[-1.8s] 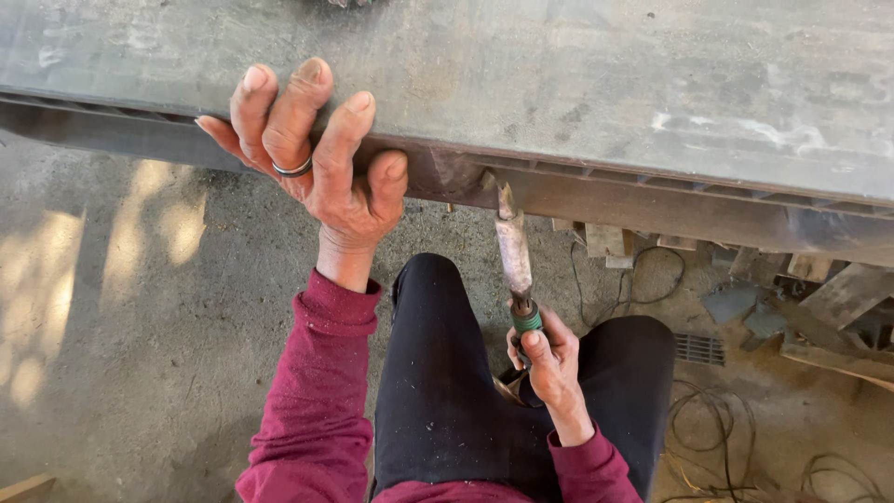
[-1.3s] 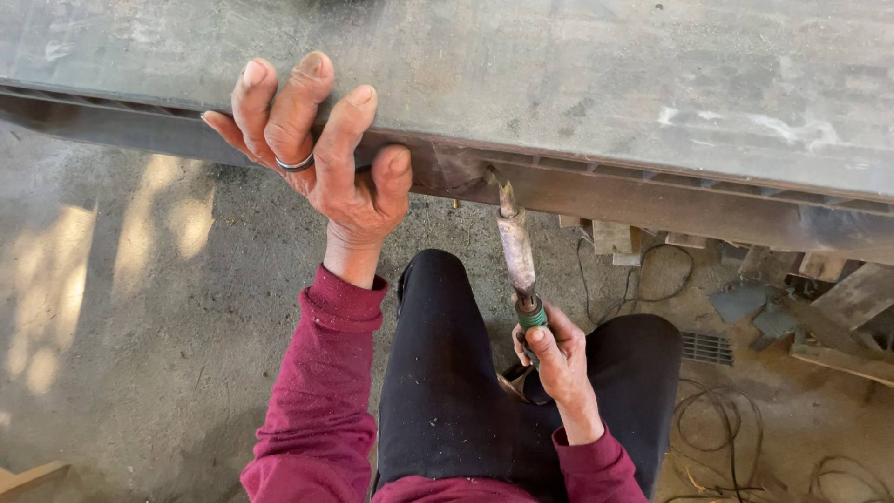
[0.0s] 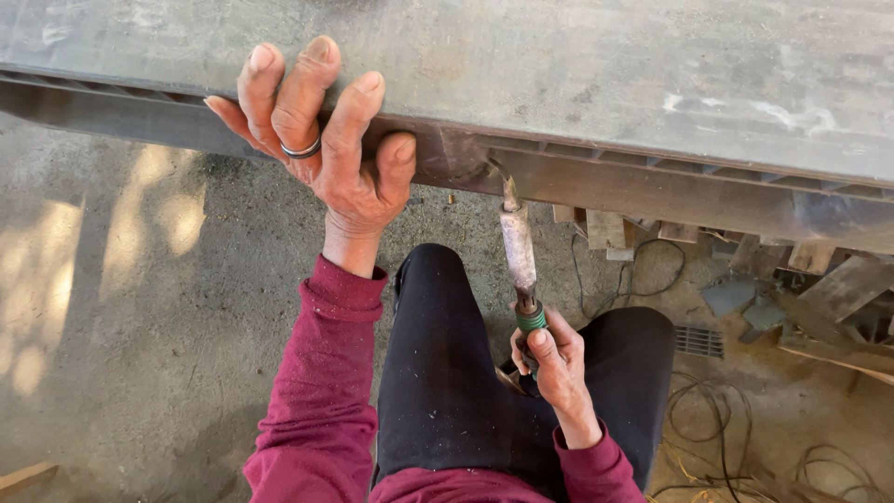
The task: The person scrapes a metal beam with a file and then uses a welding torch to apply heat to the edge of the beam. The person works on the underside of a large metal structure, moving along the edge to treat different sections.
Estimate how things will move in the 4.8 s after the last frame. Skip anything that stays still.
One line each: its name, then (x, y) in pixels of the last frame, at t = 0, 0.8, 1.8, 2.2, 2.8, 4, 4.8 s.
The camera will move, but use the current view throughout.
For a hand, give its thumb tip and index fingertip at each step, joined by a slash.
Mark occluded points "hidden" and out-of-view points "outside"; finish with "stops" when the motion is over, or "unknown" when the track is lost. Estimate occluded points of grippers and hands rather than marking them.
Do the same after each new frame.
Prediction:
soldering iron with green handle: (521, 270) (518, 269) (503, 283) (485, 287) (505, 289) (524, 278) (520, 276)
left hand: (410, 147)/(385, 90) (417, 147)/(391, 87) (411, 150)/(386, 91) (418, 151)/(392, 92) (421, 155)/(392, 96) (425, 275)/(406, 245) (514, 353)/(510, 324)
right hand: (540, 333)/(515, 307) (525, 333)/(509, 306) (510, 354)/(485, 334) (478, 361)/(459, 348) (503, 359)/(488, 348) (520, 349)/(494, 343) (526, 343)/(495, 335)

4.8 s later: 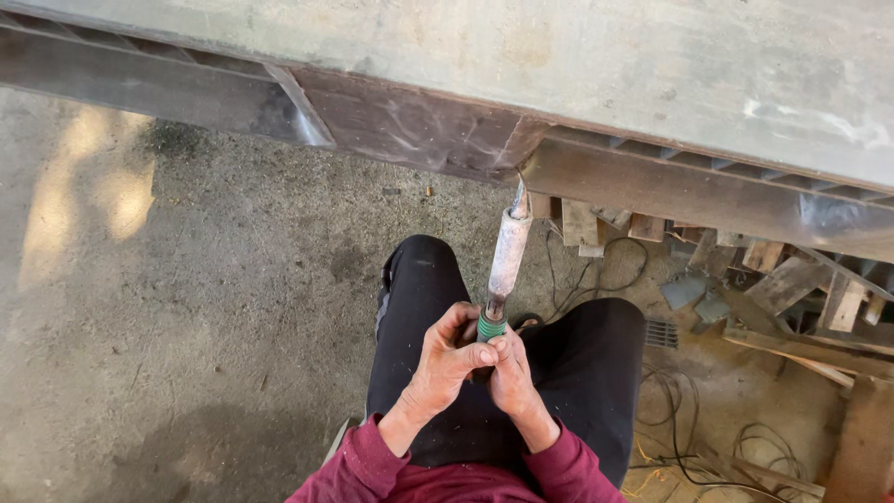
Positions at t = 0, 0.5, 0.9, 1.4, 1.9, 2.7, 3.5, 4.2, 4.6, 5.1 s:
soldering iron with green handle: (503, 275) (507, 268) (519, 279) (506, 251) (506, 246) (501, 237) stops
left hand: (493, 349)/(489, 322) (496, 343)/(496, 306) (527, 357)/(528, 315) (505, 316)/(514, 284) (508, 304)/(516, 280) (506, 297)/(513, 272) (506, 294)/(514, 270) (506, 293)/(515, 273) (505, 293)/(517, 279) (507, 295)/(518, 286)
right hand: (505, 341)/(471, 332) (505, 333)/(481, 323) (516, 346)/(539, 316) (510, 314)/(533, 288) (508, 303)/(520, 275) (509, 296)/(522, 273) (507, 295)/(513, 268) (510, 293)/(520, 269) stops

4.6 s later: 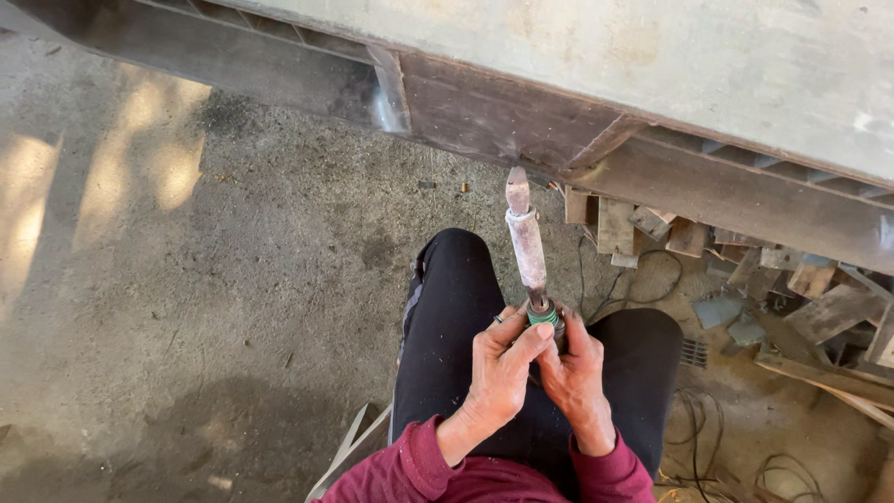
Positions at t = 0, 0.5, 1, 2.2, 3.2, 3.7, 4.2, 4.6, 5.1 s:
right hand: (537, 328)/(549, 303) (543, 330)/(554, 303) (545, 328)/(555, 302) (558, 327)/(569, 299) (546, 325)/(548, 300) (544, 323)/(545, 300) (542, 331)/(550, 306) (538, 329)/(541, 307) (539, 331)/(542, 307)

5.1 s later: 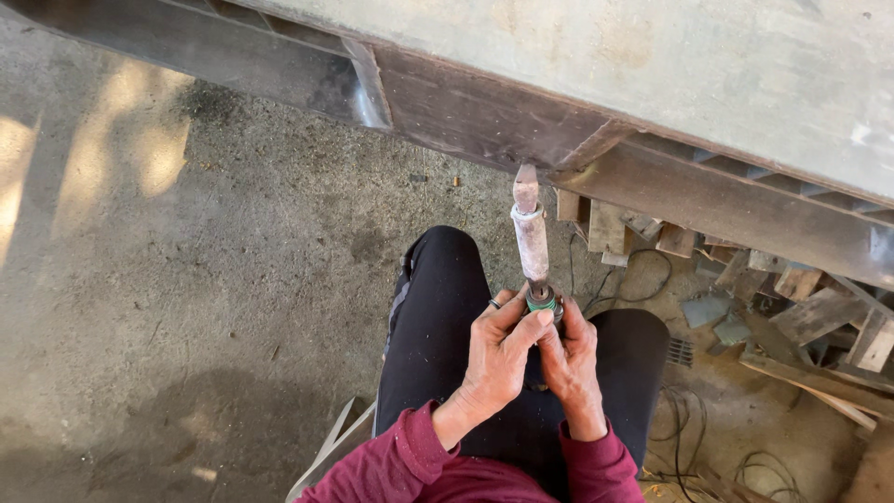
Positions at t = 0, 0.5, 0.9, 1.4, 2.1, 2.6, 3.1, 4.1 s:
soldering iron with green handle: (534, 261) (531, 267) (531, 265) (537, 269) (600, 259) (604, 265) (602, 266) (607, 271)
left hand: (545, 313)/(551, 301) (545, 322)/(554, 313) (547, 321)/(554, 318) (552, 324)/(558, 320) (641, 317)/(652, 332) (649, 328)/(665, 336) (649, 328)/(667, 334) (652, 336)/(669, 333)
right hand: (537, 316)/(540, 292) (538, 325)/(548, 294) (540, 325)/(549, 297) (543, 324)/(550, 297) (647, 322)/(661, 306) (654, 332)/(668, 316) (653, 330)/(670, 316) (657, 336)/(672, 324)

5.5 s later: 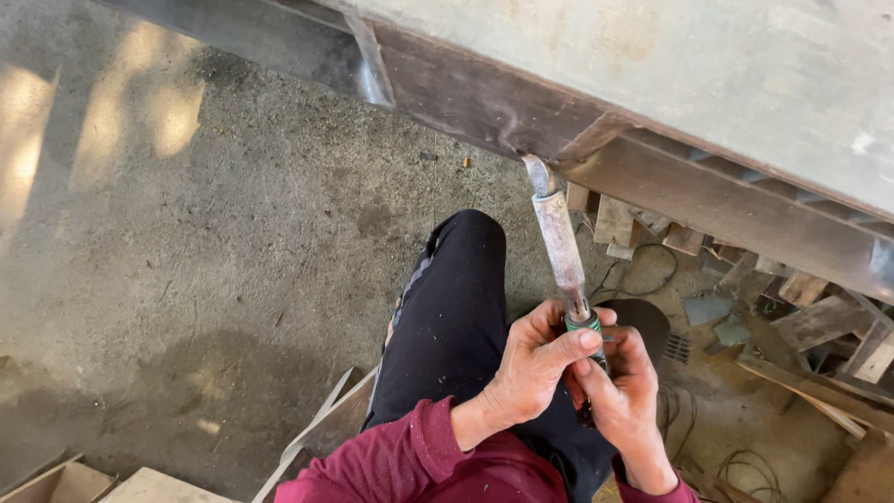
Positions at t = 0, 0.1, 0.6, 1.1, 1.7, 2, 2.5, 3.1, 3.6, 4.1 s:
soldering iron with green handle: (566, 267) (568, 268) (575, 269) (556, 253) (554, 254) (558, 255) (556, 251) (551, 250) (555, 251) (562, 252)
left hand: (590, 334)/(604, 322) (591, 334)/(605, 322) (592, 335)/(606, 325) (574, 313)/(580, 299) (569, 307)/(574, 288) (570, 310)/(574, 288) (573, 306)/(570, 294) (566, 306)/(572, 288) stops
right hand: (581, 358)/(589, 343) (583, 359)/(592, 346) (585, 359)/(599, 352) (566, 326)/(570, 322) (557, 317)/(563, 311) (558, 320)/(561, 310) (561, 319)/(557, 308) (555, 314)/(559, 306) (555, 315)/(562, 298) (560, 314)/(563, 306)

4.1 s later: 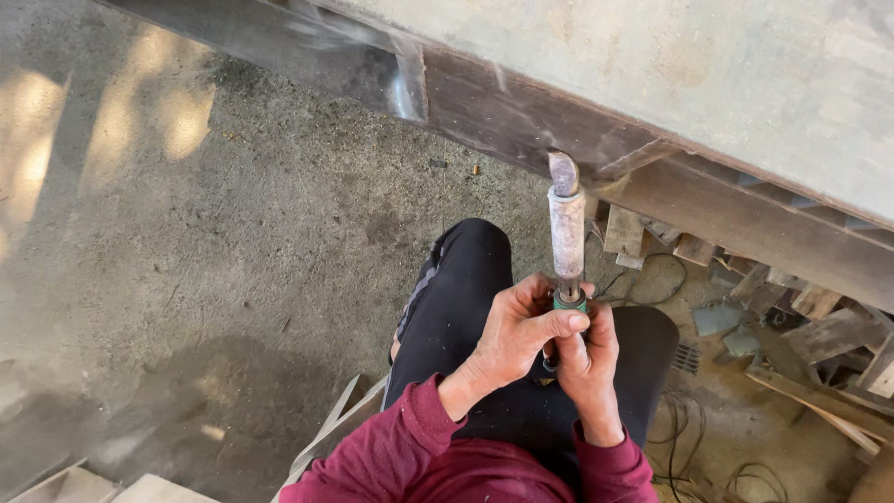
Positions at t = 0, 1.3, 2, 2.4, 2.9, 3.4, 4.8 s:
soldering iron with green handle: (567, 258) (555, 253) (565, 261) (556, 258) (565, 262) (585, 267) (589, 269)
left hand: (576, 315)/(580, 295) (569, 316)/(576, 299) (577, 321)/(582, 300) (569, 320)/(575, 299) (578, 324)/(583, 302) (603, 331)/(612, 312) (611, 334)/(616, 313)
right hand: (564, 321)/(567, 312) (559, 323)/(562, 313) (564, 329)/(568, 320) (558, 325)/(562, 310) (565, 328)/(568, 321) (591, 338)/(594, 334) (603, 343)/(600, 340)

